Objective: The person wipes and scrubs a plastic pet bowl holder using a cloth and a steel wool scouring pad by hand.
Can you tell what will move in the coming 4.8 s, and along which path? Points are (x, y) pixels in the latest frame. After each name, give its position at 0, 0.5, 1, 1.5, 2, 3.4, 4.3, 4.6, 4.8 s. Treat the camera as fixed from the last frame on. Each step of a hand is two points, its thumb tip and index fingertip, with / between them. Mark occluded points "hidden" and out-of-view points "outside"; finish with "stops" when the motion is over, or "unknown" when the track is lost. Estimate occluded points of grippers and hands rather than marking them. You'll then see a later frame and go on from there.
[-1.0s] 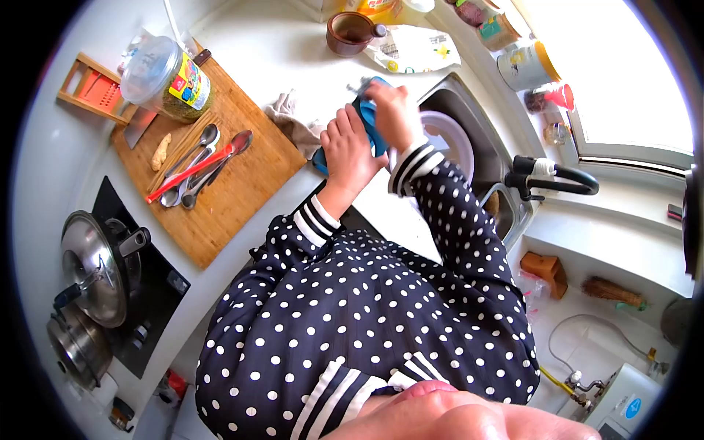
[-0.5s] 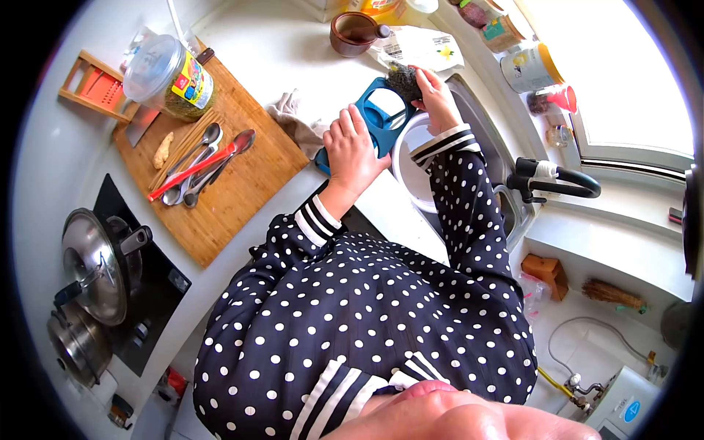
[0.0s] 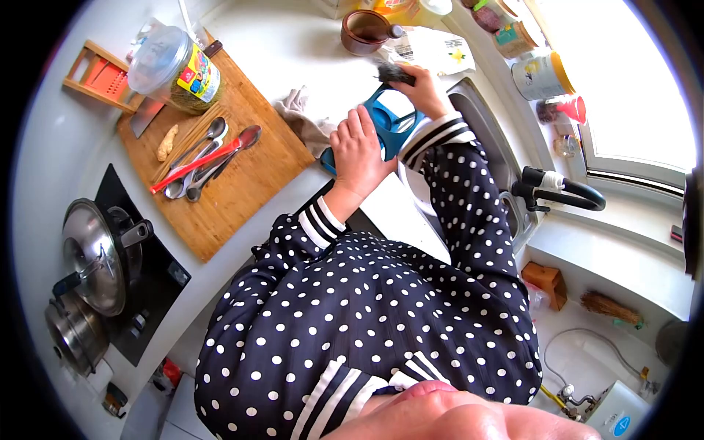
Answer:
steel wool scouring pad: (395, 75) (395, 79) (390, 74) (410, 76) (416, 89) (394, 73) (401, 81) (436, 107) (428, 105)
right hand: (395, 84)/(397, 69) (391, 93)/(393, 78) (387, 84)/(389, 74) (401, 84)/(408, 60) (413, 94)/(411, 80) (389, 80)/(390, 68) (397, 84)/(402, 70) (431, 107)/(437, 98) (421, 104)/(432, 93)

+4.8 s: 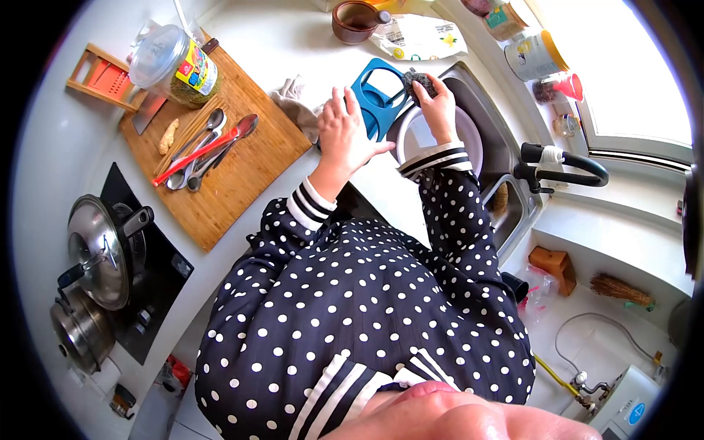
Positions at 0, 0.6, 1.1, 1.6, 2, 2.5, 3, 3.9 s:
blue plastic pet bowl holder: (367, 108) (363, 112) (364, 112) (364, 113) (358, 118) (354, 113) stops
steel wool scouring pad: (419, 85) (389, 117) (405, 102) (424, 85) (367, 97) (387, 112) (360, 87) (360, 86)
left hand: (385, 141)/(343, 89) (376, 145)/(338, 98) (377, 145)/(339, 97) (381, 145)/(332, 97) (370, 156)/(330, 112) (370, 153)/(327, 110) stops
right hand: (412, 84)/(422, 74) (388, 121)/(397, 105) (401, 105)/(410, 93) (420, 82)/(425, 75) (366, 103)/(373, 88) (382, 118)/(386, 101) (354, 90)/(362, 75) (355, 89)/(359, 78)

